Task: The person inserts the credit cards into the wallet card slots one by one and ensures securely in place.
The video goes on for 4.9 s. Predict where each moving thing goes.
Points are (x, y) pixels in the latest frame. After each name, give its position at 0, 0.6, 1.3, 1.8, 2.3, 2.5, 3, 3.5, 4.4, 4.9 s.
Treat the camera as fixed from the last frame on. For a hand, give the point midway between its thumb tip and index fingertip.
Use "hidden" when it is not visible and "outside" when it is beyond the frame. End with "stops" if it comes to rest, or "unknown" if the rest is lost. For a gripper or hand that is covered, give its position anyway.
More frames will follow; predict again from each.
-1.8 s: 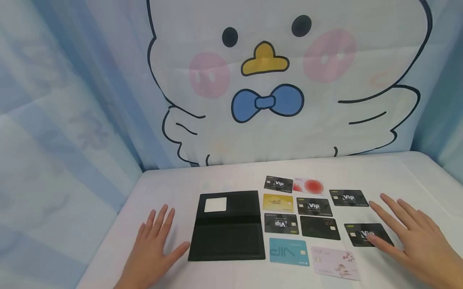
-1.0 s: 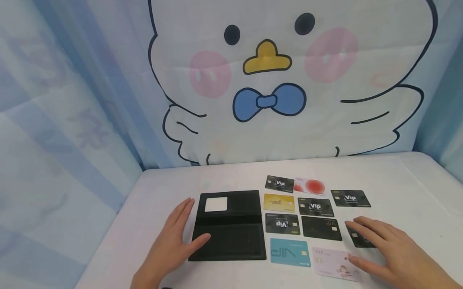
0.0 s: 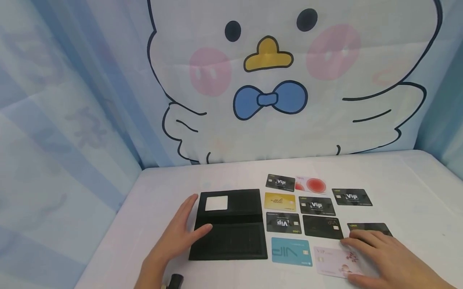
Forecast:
pale pink floral card: (338, 262) (338, 262) (338, 262) (339, 262) (339, 265) (339, 265) (336, 264) (322, 247) (286, 238) (276, 234)
left hand: (207, 207) (206, 215) (209, 227) (209, 227) unknown
right hand: (340, 258) (342, 260) (342, 261) (343, 262) (340, 259) (340, 260) (339, 254) (329, 243) (295, 235) (285, 232)

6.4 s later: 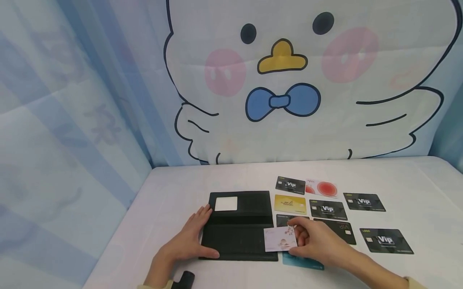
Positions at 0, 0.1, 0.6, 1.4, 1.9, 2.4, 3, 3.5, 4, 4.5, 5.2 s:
pale pink floral card: (280, 239) (280, 239) (278, 239) (271, 239) stops
right hand: (288, 238) (290, 239) (291, 240) (276, 238) (270, 240) (269, 240) (270, 241) (271, 242) (275, 239) (285, 224) (313, 243)

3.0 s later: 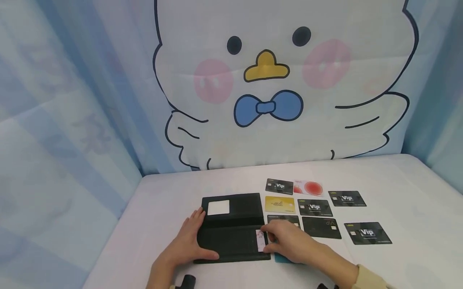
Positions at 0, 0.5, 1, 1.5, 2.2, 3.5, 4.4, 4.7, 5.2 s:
teal VIP card: (282, 259) (282, 259) (282, 259) (282, 259) (282, 259) (282, 259) (297, 255) stops
right hand: (262, 240) (263, 241) (267, 238) (275, 223) (303, 239) (304, 253) stops

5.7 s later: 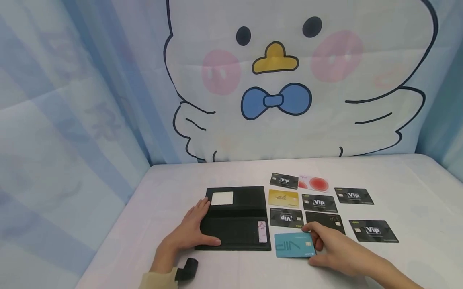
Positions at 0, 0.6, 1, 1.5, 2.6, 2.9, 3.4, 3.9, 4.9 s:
teal VIP card: (295, 245) (289, 234) (283, 226) (273, 227) (269, 230) (268, 231) (263, 231) (259, 231) (258, 232)
right hand: (304, 245) (298, 233) (292, 226) (281, 225) (278, 230) (279, 232) (268, 231) (260, 230) (259, 229)

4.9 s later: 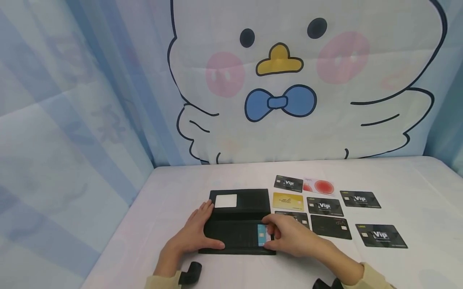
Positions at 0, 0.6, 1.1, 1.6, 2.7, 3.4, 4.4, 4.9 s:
right hand: (263, 233) (267, 228) (274, 221) (285, 216) (300, 219) (301, 220) stops

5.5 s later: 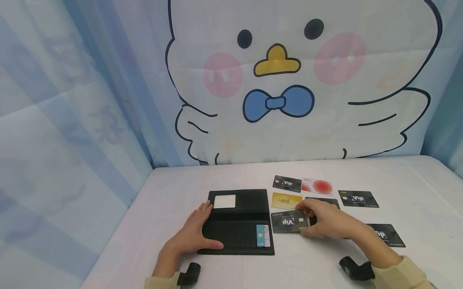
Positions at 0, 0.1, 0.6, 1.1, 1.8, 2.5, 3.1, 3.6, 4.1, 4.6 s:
black VIP card: (289, 222) (289, 221) (284, 218) (280, 220) (270, 228) (269, 232) (268, 232) (266, 233) (265, 234) (261, 234)
right hand: (298, 221) (297, 220) (293, 218) (289, 219) (279, 226) (277, 230) (277, 228) (274, 232) (278, 234) (269, 234)

